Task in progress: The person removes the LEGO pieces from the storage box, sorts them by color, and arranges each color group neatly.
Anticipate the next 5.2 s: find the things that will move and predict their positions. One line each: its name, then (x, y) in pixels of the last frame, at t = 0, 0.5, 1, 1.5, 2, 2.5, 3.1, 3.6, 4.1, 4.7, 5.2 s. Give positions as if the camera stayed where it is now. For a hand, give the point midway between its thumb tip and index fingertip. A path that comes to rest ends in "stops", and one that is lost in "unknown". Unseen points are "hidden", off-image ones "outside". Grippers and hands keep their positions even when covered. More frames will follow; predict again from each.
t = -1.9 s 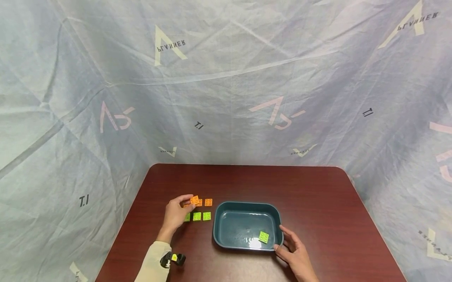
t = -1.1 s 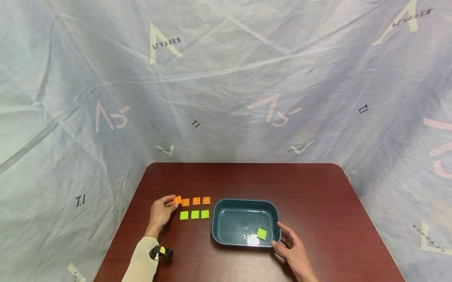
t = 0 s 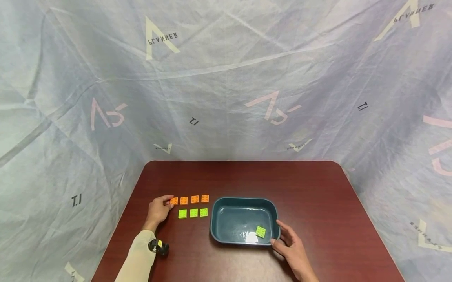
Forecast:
left hand: (172, 200) (172, 201) (172, 198) (178, 192) (188, 191) (208, 198) (234, 206) (253, 213) (264, 228) (265, 235) (265, 235)

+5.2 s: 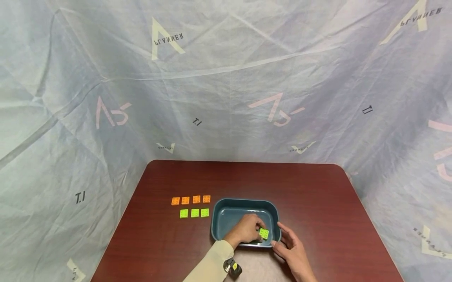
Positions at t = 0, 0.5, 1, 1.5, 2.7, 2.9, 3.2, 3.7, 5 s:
lime green square LEGO piece: (264, 233) (263, 227) (258, 224) (256, 221) (214, 206) (207, 205) (198, 205) (183, 209) (173, 212)
left hand: (266, 237) (265, 230) (261, 226) (258, 224) (215, 207) (207, 206) (198, 206) (182, 210) (172, 212)

